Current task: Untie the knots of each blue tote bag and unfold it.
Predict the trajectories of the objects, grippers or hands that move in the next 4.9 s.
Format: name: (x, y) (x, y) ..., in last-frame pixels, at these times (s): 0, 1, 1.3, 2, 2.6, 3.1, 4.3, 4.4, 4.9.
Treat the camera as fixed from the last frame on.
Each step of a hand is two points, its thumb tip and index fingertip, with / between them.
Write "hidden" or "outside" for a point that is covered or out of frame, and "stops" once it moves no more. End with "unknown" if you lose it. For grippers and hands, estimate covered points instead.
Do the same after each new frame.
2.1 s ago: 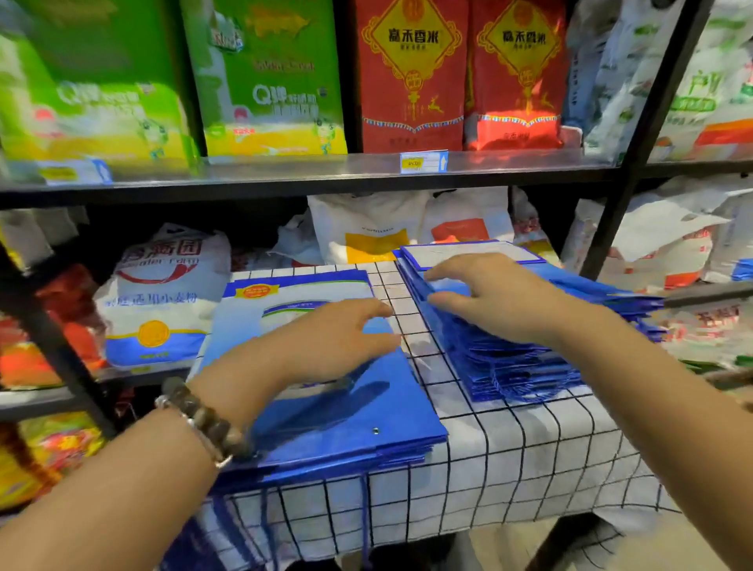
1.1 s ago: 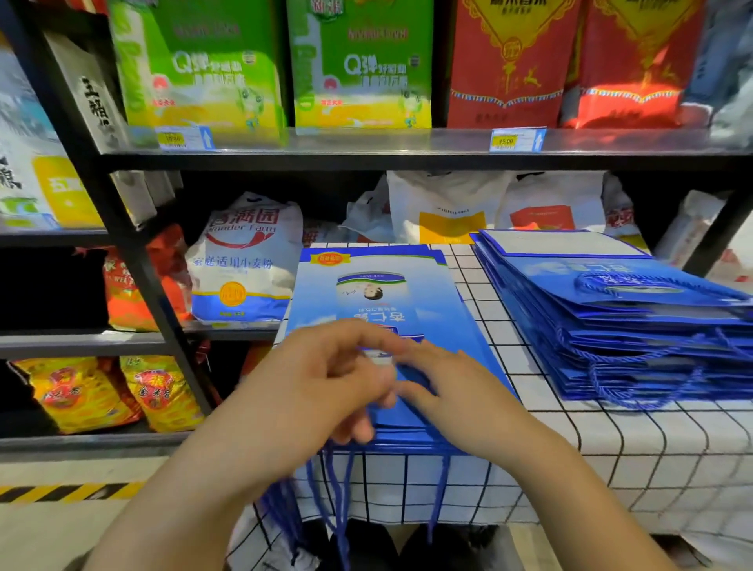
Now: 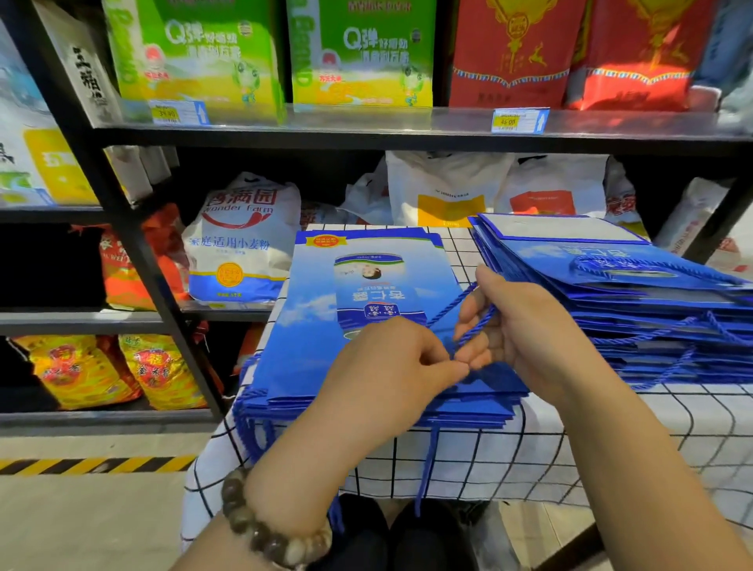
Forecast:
blue paper tote bag: (374, 301) (373, 308) (374, 308) (372, 301) (370, 296) (367, 301) (371, 295) (369, 289) (356, 185)
left hand: (471, 360)/(445, 384) (451, 386)/(432, 365) (455, 383)/(426, 369) (446, 331)/(433, 334) (438, 365)/(426, 389) (460, 347)/(453, 325) (221, 341)/(276, 319) (225, 342)/(277, 321) (277, 216)/(287, 204)
right hand: (472, 266)/(457, 315) (464, 362)/(468, 375) (456, 357)/(453, 368) (457, 374)/(418, 345) (458, 353)/(457, 355) (466, 364)/(465, 365) (506, 319)/(456, 298) (484, 317)/(450, 291) (487, 141)/(490, 164)

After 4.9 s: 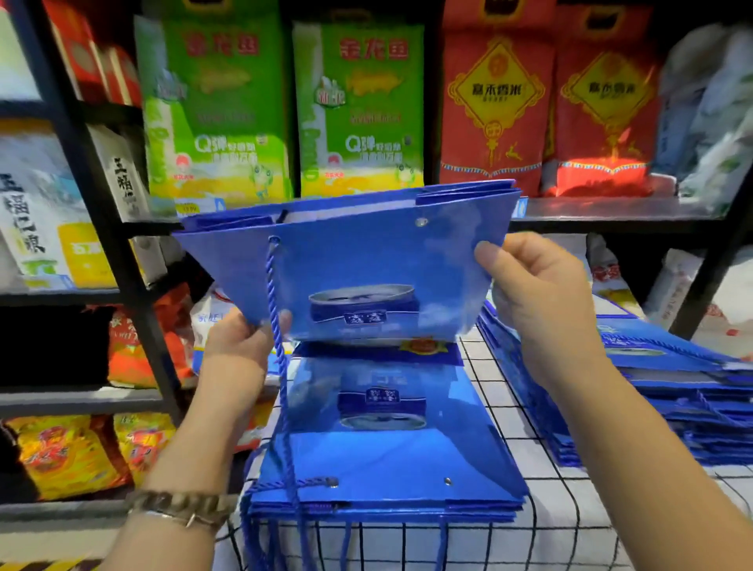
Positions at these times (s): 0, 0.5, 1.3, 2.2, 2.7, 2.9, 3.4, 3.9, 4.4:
blue paper tote bag: (359, 271) (362, 220) (395, 392) (382, 420) (379, 421) (378, 416) (385, 417) (393, 409) (392, 419)
left hand: (289, 310)/(298, 300) (275, 188)/(283, 178) (327, 326)/(317, 320) (363, 326)/(359, 337) (340, 337)/(335, 341) (376, 321)/(390, 322) (412, 378)/(412, 384) (401, 312)/(397, 319) (413, 320)/(415, 325)
right hand: (473, 250)/(476, 269) (445, 238)/(445, 238) (455, 350)/(453, 348) (369, 373)/(399, 406) (387, 421)/(404, 426) (398, 399)/(407, 404) (407, 381)/(409, 361) (427, 321)/(421, 313) (431, 324)/(426, 315)

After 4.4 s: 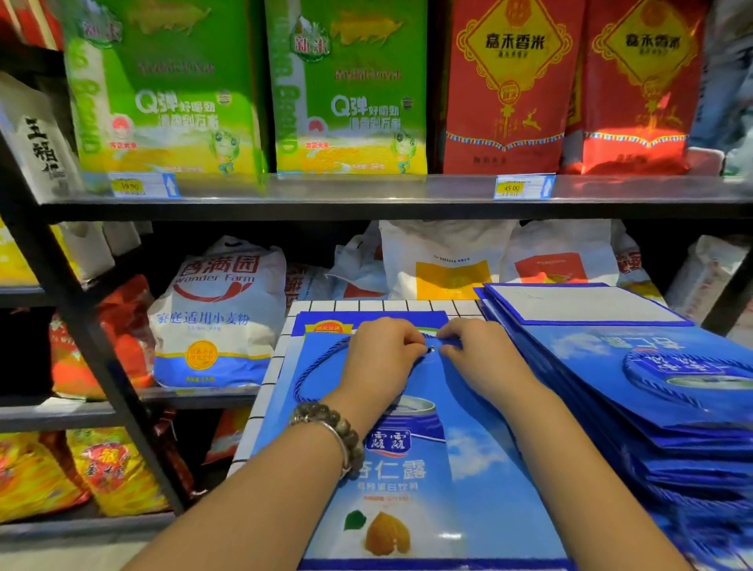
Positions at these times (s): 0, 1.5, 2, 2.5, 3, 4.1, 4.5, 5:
blue paper tote bag: (394, 465) (400, 482) (397, 486) (395, 481) (390, 472) (371, 422) (380, 387) (692, 289)
left hand: (420, 335)/(422, 340) (436, 332)/(428, 341) (422, 316)/(422, 317) (440, 321)/(398, 341) (429, 400)/(398, 411) (266, 288)/(241, 275) (292, 326)/(284, 309) (522, 233)/(530, 221)
right hand: (442, 338)/(435, 325) (437, 328)/(443, 311) (432, 326)/(450, 312) (433, 328)/(438, 322) (439, 333)/(446, 330) (421, 330)/(419, 325) (445, 305)/(448, 293) (697, 243)/(701, 246)

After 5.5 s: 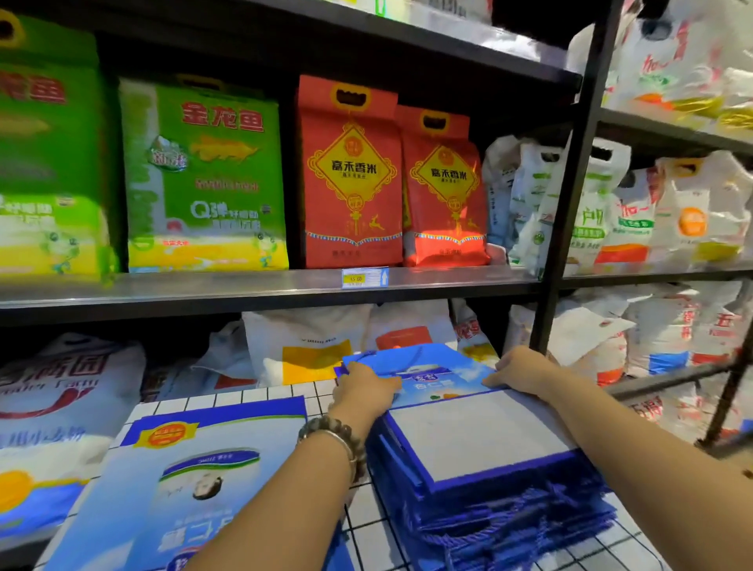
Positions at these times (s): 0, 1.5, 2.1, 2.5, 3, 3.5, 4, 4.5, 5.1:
blue paper tote bag: (453, 403) (431, 415) (432, 406) stops
blue paper tote bag: (200, 506) (200, 506) (211, 501) (203, 500) (218, 500) (229, 497) (200, 500) (205, 490) (212, 485)
left hand: (404, 378)/(373, 370) (309, 440)/(294, 413) outside outside (115, 570)/(163, 533) (127, 527)/(178, 499) outside (251, 563)/outside (283, 564)/(290, 532)
right hand: (481, 378)/(509, 390) (366, 388)/(357, 361) outside/(198, 525) outside/(190, 565) outside outside (251, 481)/(224, 522) (281, 495)/(275, 512) outside

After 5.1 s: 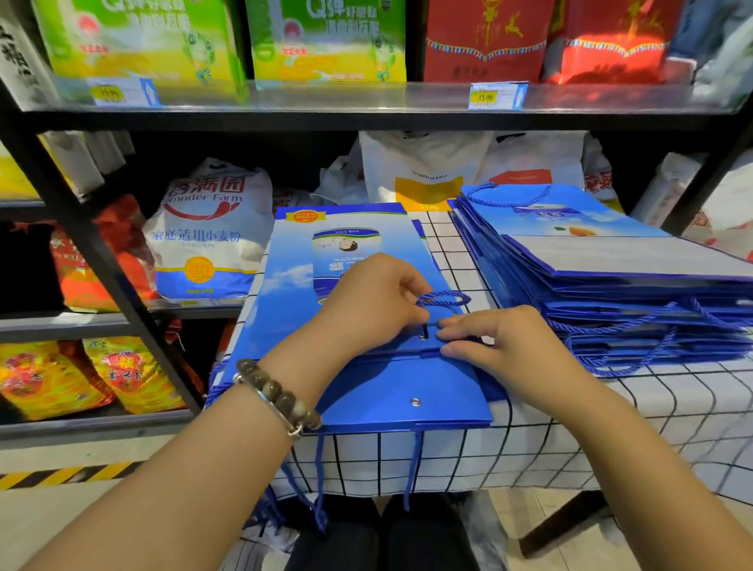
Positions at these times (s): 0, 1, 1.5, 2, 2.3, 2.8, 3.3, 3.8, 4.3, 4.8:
blue paper tote bag: (351, 273) (351, 271) (351, 272) (350, 275) (349, 271) (348, 265) (418, 150) (340, 246) (375, 272) (382, 279)
left hand: (427, 316)/(430, 298) (428, 311)/(442, 280) (418, 312)/(429, 296) (432, 325)/(443, 304) (398, 292)/(421, 285) (391, 317)/(393, 293) (368, 177)/(391, 179) (325, 273)/(310, 243) (371, 370)/(371, 342) (342, 275)/(321, 323)
right hand: (439, 348)/(429, 332) (436, 306)/(439, 306) (420, 323)/(425, 327) (419, 341)/(426, 339) (419, 342)/(413, 315) (448, 310)/(412, 291) (322, 320)/(375, 188) (372, 336)/(350, 278) (418, 367)/(407, 336) (429, 304)/(431, 294)

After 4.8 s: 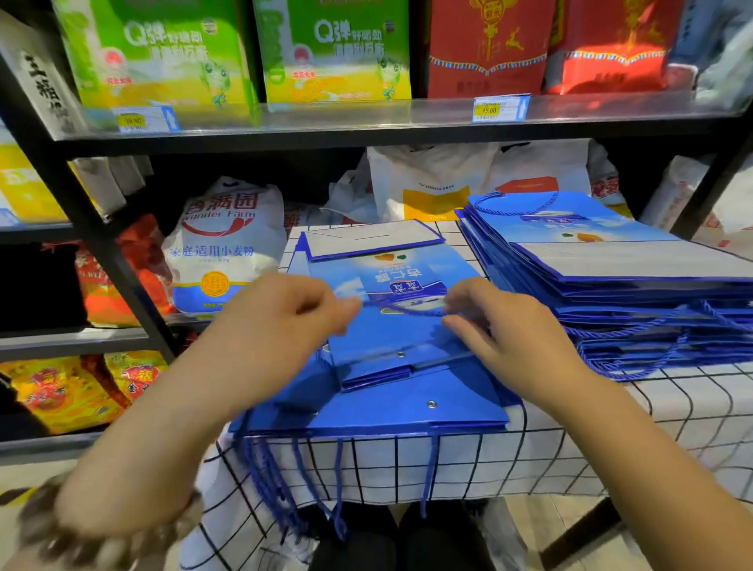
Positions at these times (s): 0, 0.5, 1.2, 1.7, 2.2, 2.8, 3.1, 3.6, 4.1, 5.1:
blue paper tote bag: (394, 288) (420, 281) (390, 290) (390, 289) (391, 289) (392, 288) (392, 290) (394, 288) (394, 290) (372, 280)
left hand: (358, 286)/(339, 332) (399, 204)/(404, 220) (407, 354)/(390, 347) (401, 334)/(385, 340) (408, 316)/(382, 334) (386, 396)/(377, 385) (395, 339)/(381, 354) (400, 356)/(389, 352) (396, 322)/(393, 318) (309, 313)/(321, 330)
right hand: (440, 312)/(442, 302) (368, 331)/(400, 345) (387, 326)/(412, 342) (383, 333)/(415, 346) (399, 350)/(396, 360) (392, 340)/(403, 352) (394, 340)/(395, 352) (395, 341)/(388, 349) (400, 357)/(405, 355) (513, 220)/(483, 212)

